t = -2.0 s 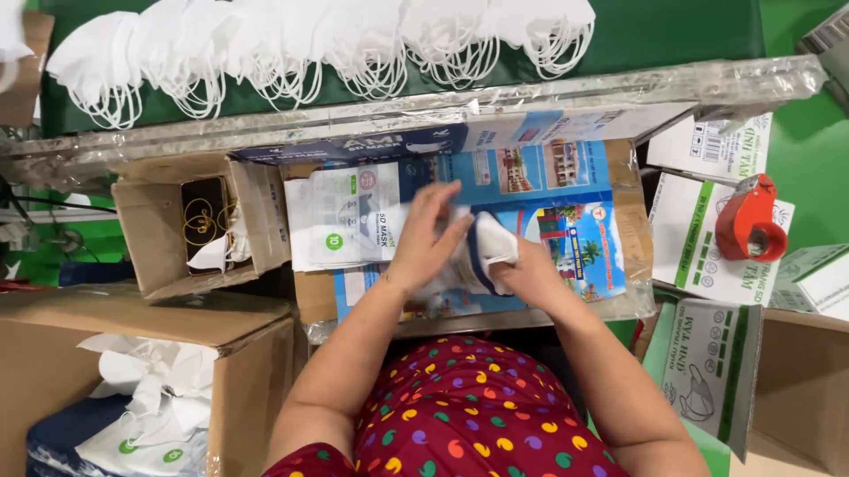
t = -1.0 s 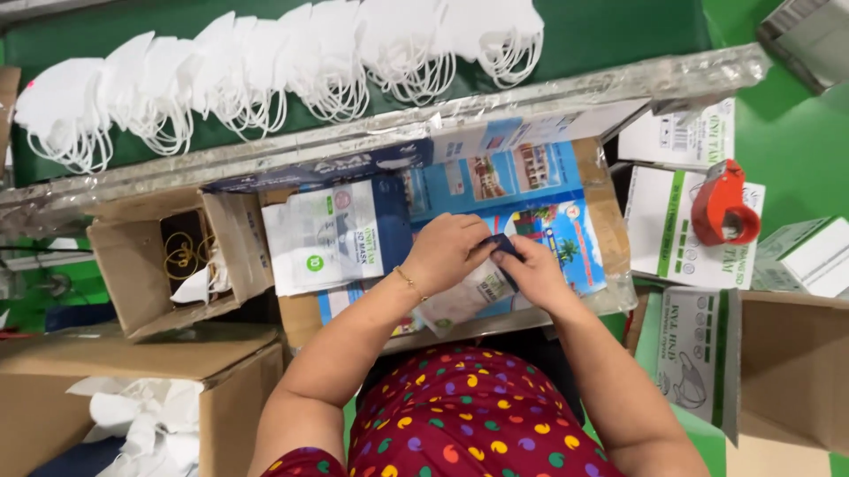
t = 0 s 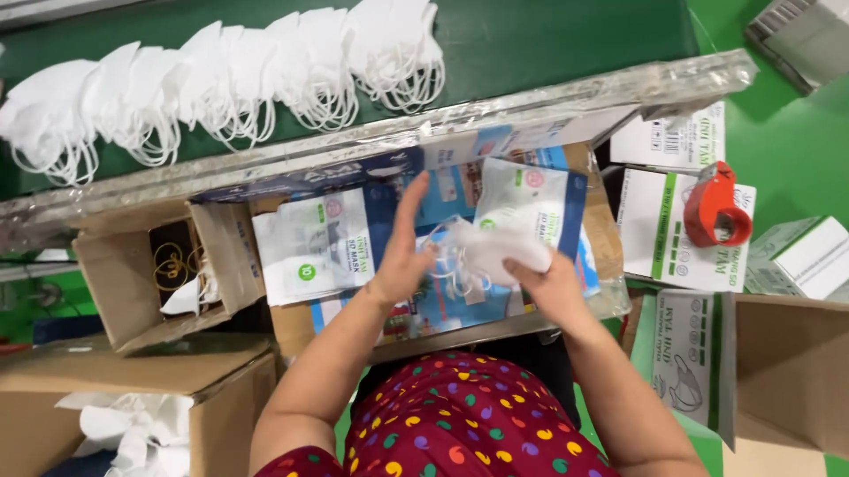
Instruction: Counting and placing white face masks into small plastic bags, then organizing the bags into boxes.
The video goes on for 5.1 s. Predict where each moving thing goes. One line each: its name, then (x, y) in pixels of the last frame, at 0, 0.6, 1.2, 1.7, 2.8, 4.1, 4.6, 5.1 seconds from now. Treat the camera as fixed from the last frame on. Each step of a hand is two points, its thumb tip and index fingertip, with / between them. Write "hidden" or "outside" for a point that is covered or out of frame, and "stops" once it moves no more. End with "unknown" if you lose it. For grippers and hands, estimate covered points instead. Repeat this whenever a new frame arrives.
white and blue mask bag: (332, 241) (381, 214) (416, 222) (444, 278) (548, 227) (573, 217) stops
white and blue mask bag: hidden hidden (341, 234) (341, 234) (341, 234) (369, 203) (407, 198) (436, 285)
bunch of white masks: (494, 252) (530, 311) (487, 248) hidden hidden hidden hidden hidden
bunch of white masks: (395, 53) (395, 53) (395, 53) (395, 53) (395, 53) (626, 378) (458, 239) (480, 246)
left hand: (454, 255)/(451, 192) (424, 212)/(418, 197) (463, 247)/(454, 247) (467, 249)/(472, 247) (513, 119)/(509, 68) (412, 210)/(408, 187) (441, 242)/(429, 237) (443, 228)/(438, 222)
right hand: (505, 264)/(508, 240) (549, 300)/(543, 283) (477, 241)/(481, 235) (479, 291)/(476, 285) (583, 243)/(586, 232) (532, 292)/(520, 269) (464, 241)/(471, 227) (475, 270)/(469, 250)

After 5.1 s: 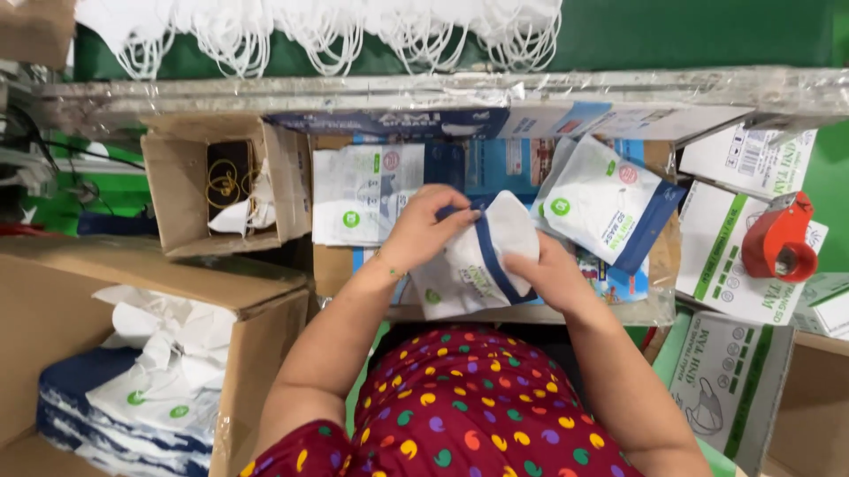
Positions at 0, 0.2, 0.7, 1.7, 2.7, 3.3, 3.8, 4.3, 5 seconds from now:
white and blue mask bag: (467, 269) (467, 275) (488, 271) (610, 201) stops
white and blue mask bag: (385, 192) (385, 192) (385, 192) (385, 192) (370, 179) (395, 160) (452, 297) (469, 264) (478, 286)
bunch of white masks: (517, 27) (517, 27) (517, 27) (596, 71) hidden (464, 226) (515, 231) hidden hidden
left hand: (472, 216)/(466, 210) (487, 235)/(485, 227) (500, 244)/(493, 235) (540, 123)/(551, 84) (438, 179)/(433, 154) (464, 212)/(454, 204) (481, 231)/(471, 208) (474, 212)/(469, 206) (498, 232)/(487, 225)
right hand: (501, 260)/(495, 240) (502, 283)/(495, 275) (505, 253)/(503, 247) (612, 234)/(671, 190) (531, 256)/(522, 238) (495, 238)/(503, 223) (523, 232)/(526, 221) (534, 218)/(524, 202) (543, 222)/(540, 212)

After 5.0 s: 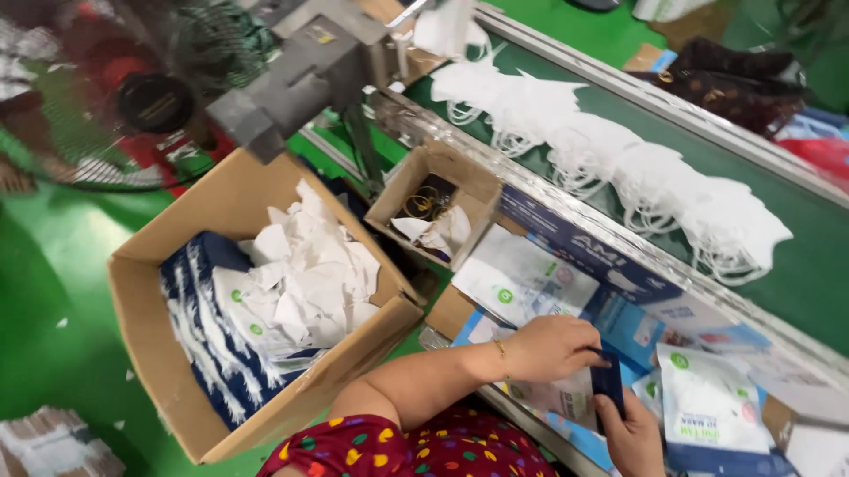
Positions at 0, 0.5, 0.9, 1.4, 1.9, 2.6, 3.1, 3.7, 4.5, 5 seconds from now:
white and blue mask bag: (570, 388) (685, 398) (667, 383) (684, 362) stops
white and blue mask bag: (528, 281) (528, 281) (528, 281) (528, 281) (528, 281) (506, 276) (545, 292) (546, 305) (525, 373) (528, 396)
bunch of white masks: (730, 228) (730, 228) (730, 228) (683, 240) (633, 344) (614, 382) (602, 340) (603, 326) (603, 350) hidden
left hand: (599, 363)/(589, 356) (606, 362)/(604, 314) (594, 361)/(585, 351) (639, 253)/(645, 237) (546, 361)/(562, 318) (541, 327)/(544, 300) (543, 330)/(534, 321) (536, 353)/(531, 348) (555, 349)/(552, 345) (548, 386)/(547, 377)
right hand: (602, 396)/(601, 387) (683, 445)/(686, 437) (646, 429)/(655, 420) (662, 458)/(710, 465) (581, 399)/(599, 382) (562, 428)/(565, 404) (537, 388)/(545, 374) (535, 377)/(555, 373) (540, 406)/(531, 393) (543, 405)/(553, 384)

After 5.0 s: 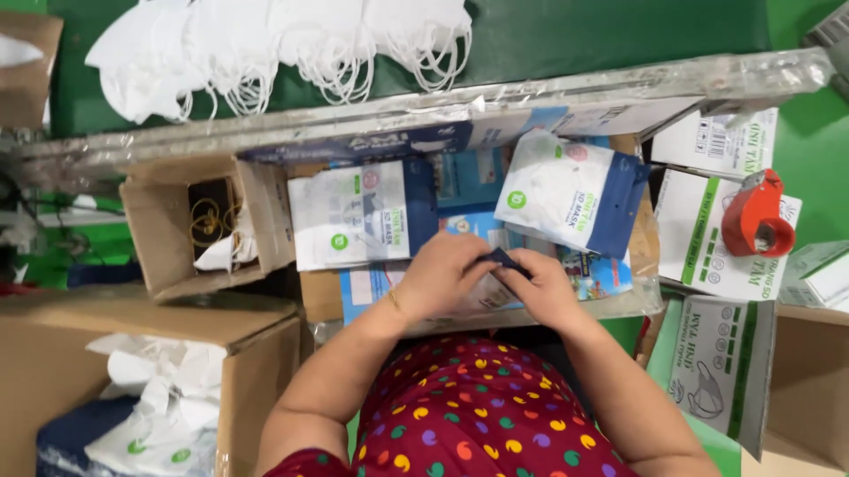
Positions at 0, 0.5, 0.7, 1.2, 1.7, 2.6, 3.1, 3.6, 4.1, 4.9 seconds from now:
white and blue mask bag: hidden hidden hidden (519, 281) (782, 437) hidden hidden hidden hidden hidden
white and blue mask bag: hidden hidden hidden (523, 269) (809, 450) hidden hidden hidden hidden hidden
white and blue mask bag: hidden hidden hidden (527, 257) (841, 465) hidden hidden hidden hidden hidden
white and blue mask bag: (573, 195) (560, 216) (556, 222) (545, 237) outside hidden hidden hidden hidden hidden
white and blue mask bag: (478, 281) (510, 195) (496, 205) (544, 226) outside (835, 472) stops
white and blue mask bag: (365, 212) (365, 212) (365, 212) (365, 212) (365, 212) (365, 212) (365, 212) (365, 212) (426, 258) (514, 299)
bunch of white masks: (422, 37) (422, 37) (422, 37) (422, 37) (422, 37) (609, 59) (528, 267) (542, 287) (552, 263) (525, 274)
left hand: (488, 263)/(483, 254) (474, 195)/(439, 176) (478, 213)/(464, 204) (503, 288)/(486, 198) (622, 305)/(663, 232) (571, 103)/(574, 69) (499, 281)/(483, 202) (504, 277)/(525, 234) (456, 222)/(445, 214) (497, 248)/(491, 221)
right hand: (497, 275)/(498, 245) (550, 198)/(549, 188) (523, 220)/(553, 179) (537, 315)/(585, 248) (825, 438)/(842, 429) outside (541, 285)/(548, 257) (544, 294)/(544, 272) (569, 269)/(570, 248) (508, 287)/(507, 270)

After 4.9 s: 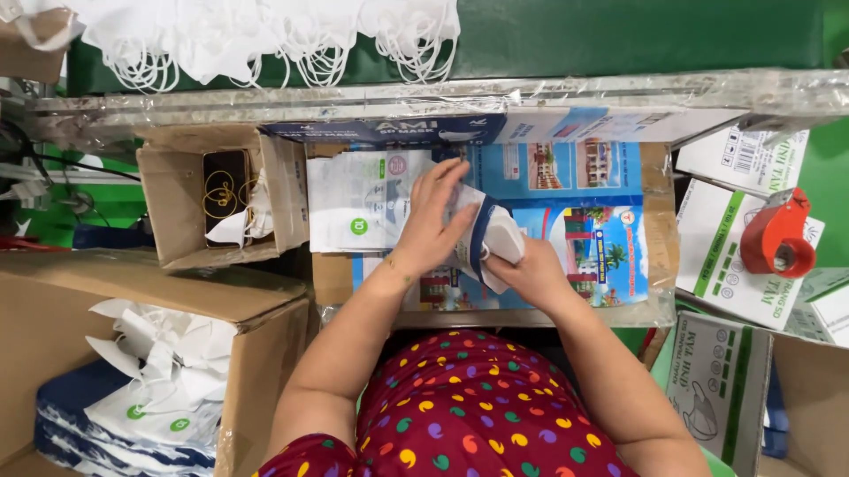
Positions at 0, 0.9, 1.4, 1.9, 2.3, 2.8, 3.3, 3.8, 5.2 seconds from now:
white and blue mask bag: (458, 228) (483, 260) (575, 221) (591, 206) stops
white and blue mask bag: (371, 201) (371, 201) (371, 201) (371, 201) (371, 201) (377, 193) (437, 198) (457, 280) (516, 236)
bunch of white masks: (411, 33) (411, 33) (411, 33) (595, 136) (487, 229) (535, 242) (502, 232) (492, 233) hidden
left hand: (472, 215)/(467, 188) (480, 227)/(474, 218) (479, 121)/(462, 70) (537, 169)/(548, 143) (467, 258)/(481, 189) (434, 194)/(428, 180) (459, 239)/(454, 233) (468, 224)/(462, 207) (492, 172)/(482, 138)
right hand: (487, 259)/(488, 244) (504, 262)/(503, 240) (602, 226)/(591, 224) (611, 258)/(644, 210) (484, 254)/(496, 214) (538, 254)/(534, 240) (495, 228)/(502, 217) (492, 259)/(484, 236) (570, 235)/(561, 235)

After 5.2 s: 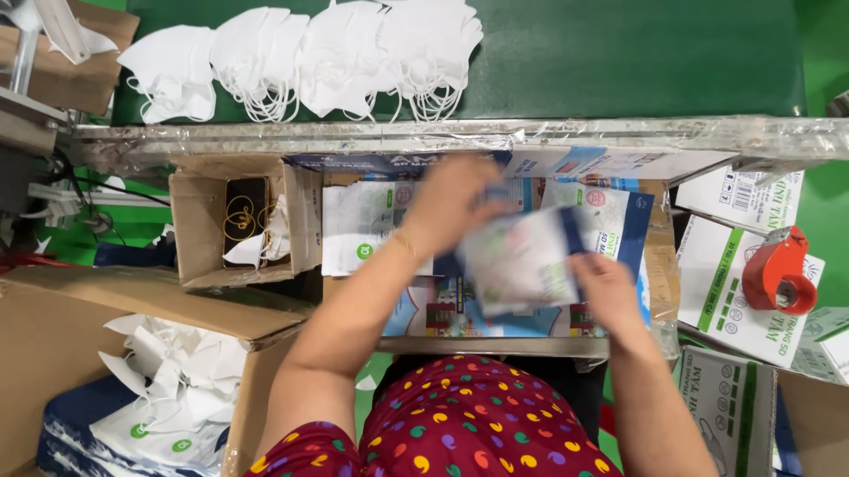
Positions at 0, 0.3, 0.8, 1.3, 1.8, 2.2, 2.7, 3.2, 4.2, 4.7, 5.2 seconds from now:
white and blue mask bag: (524, 258) (597, 243) (598, 238) (600, 226) stops
bunch of white masks: (431, 56) (440, 46) (513, 232) (473, 239) (497, 248) (502, 247) (487, 226) (491, 244) (481, 266) (480, 268) (475, 253)
single white mask: hidden hidden (582, 222) (544, 231) (625, 247) (590, 223) (519, 232) hidden hidden hidden hidden
left hand: (501, 198)/(492, 167) (444, 83)/(441, 36) (474, 244)/(482, 225) (456, 246)/(464, 219) (468, 256)/(478, 232) (465, 250)/(474, 229) (462, 243)/(463, 223) (455, 256)/(465, 244) (458, 269)/(464, 247) (455, 258)/(458, 248) (448, 264)/(454, 254)
right hand: (577, 261)/(568, 261) (619, 264)/(656, 247) (584, 231)/(579, 216) (759, 238)/(738, 228) (635, 237)/(635, 230) (615, 234)/(606, 231) (518, 245)/(529, 238) (511, 263)/(553, 221) (479, 309)/(529, 255) (492, 302)/(479, 272) (507, 254)/(499, 232)

